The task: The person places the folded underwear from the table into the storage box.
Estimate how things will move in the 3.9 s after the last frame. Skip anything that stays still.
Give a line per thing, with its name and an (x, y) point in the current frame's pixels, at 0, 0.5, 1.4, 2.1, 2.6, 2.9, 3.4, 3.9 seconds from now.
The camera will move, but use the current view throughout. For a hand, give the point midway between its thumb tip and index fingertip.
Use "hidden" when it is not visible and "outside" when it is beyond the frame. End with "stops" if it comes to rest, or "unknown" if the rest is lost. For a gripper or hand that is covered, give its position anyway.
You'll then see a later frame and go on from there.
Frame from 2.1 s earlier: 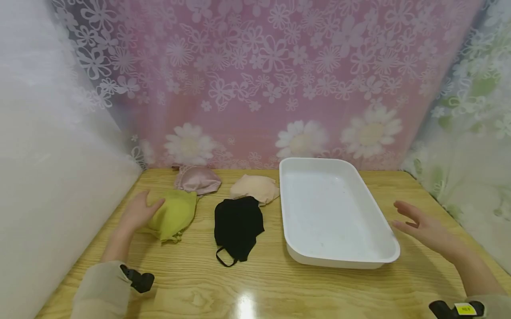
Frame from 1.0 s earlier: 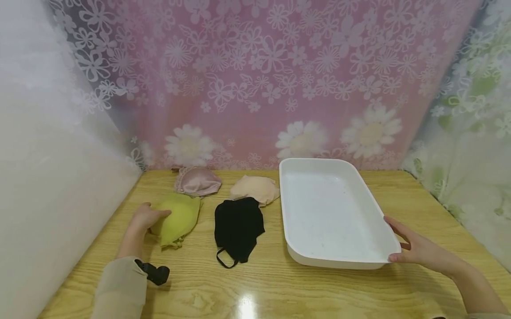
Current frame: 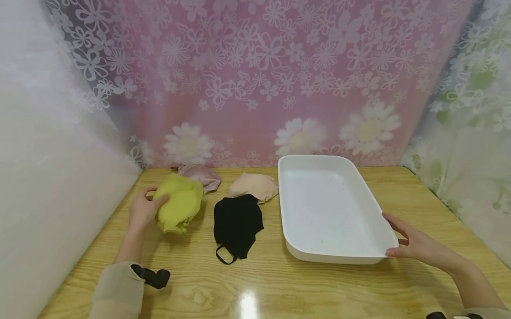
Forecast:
yellow-green folded bra: (179, 201) (211, 191) (278, 169) (317, 179) (317, 184) (315, 189) (326, 192) (323, 192)
left hand: (170, 190) (204, 174) (269, 157) (307, 165) (306, 173) (306, 177) (305, 177) (301, 163)

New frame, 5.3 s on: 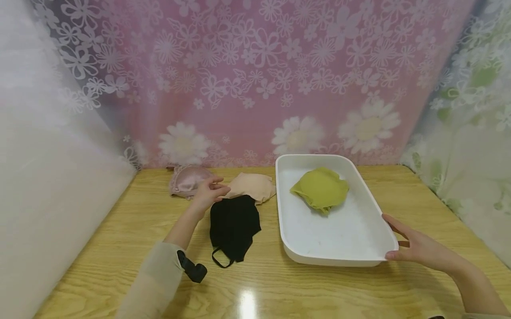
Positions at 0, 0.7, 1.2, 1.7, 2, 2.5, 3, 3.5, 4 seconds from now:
black folded bra: (234, 226) (234, 227) (236, 227) (238, 230) (238, 229) (237, 221) (232, 193) (244, 172) (271, 170)
left hand: (233, 182) (232, 207) (234, 210) (237, 214) (236, 213) (231, 206) (224, 180) (234, 160) (262, 156)

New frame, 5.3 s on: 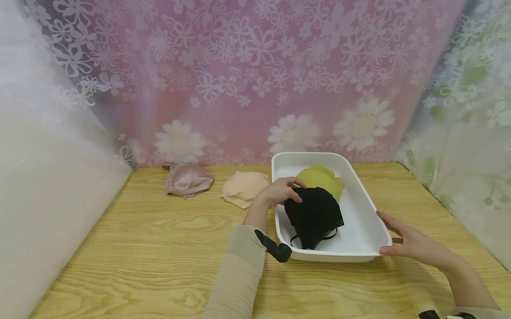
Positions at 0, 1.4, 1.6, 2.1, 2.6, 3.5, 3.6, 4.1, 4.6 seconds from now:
black folded bra: (314, 214) (315, 226) stops
left hand: (310, 194) (309, 194) (298, 188) (263, 175) (246, 169) (241, 176) (241, 175) (244, 175) (244, 179)

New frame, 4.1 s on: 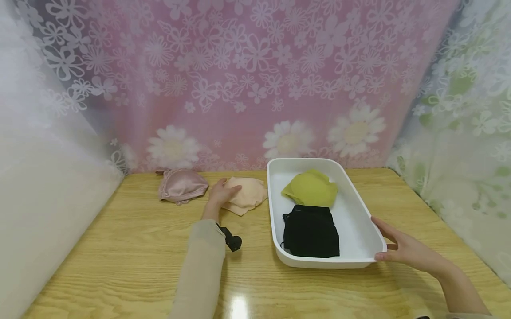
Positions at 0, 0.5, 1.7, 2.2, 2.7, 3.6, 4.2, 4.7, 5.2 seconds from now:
peach folded bra: (245, 195) (245, 196) (237, 175) (254, 163) (282, 158) (306, 178) (307, 186) (308, 186) (311, 187)
left hand: (239, 181) (239, 184) (232, 165) (248, 153) (274, 149) (301, 165) (299, 178) (294, 181) (297, 190)

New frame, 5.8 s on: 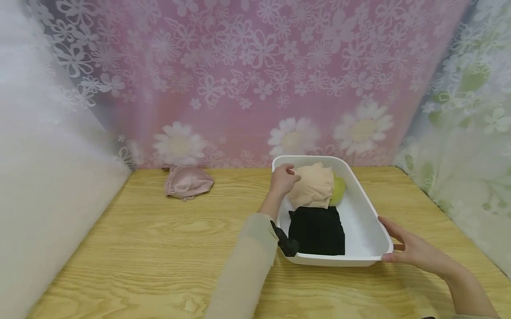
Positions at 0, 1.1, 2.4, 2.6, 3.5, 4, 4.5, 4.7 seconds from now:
pink satin folded bra: (188, 182) (188, 182) (191, 180) (192, 180) (193, 180) (193, 180) (194, 176) (199, 171)
left hand: (302, 171) (224, 160) (182, 176) (184, 178) (182, 178) (182, 177) (188, 171) (193, 166)

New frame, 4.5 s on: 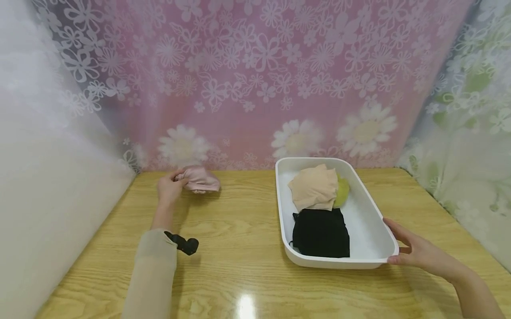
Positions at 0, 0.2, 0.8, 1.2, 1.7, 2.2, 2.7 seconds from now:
pink satin folded bra: (199, 179) (204, 174) (225, 163) (252, 159) (290, 156) (334, 181) (340, 209)
left hand: (193, 173) (197, 169) (218, 155) (243, 148) (280, 148) (320, 165) (331, 192)

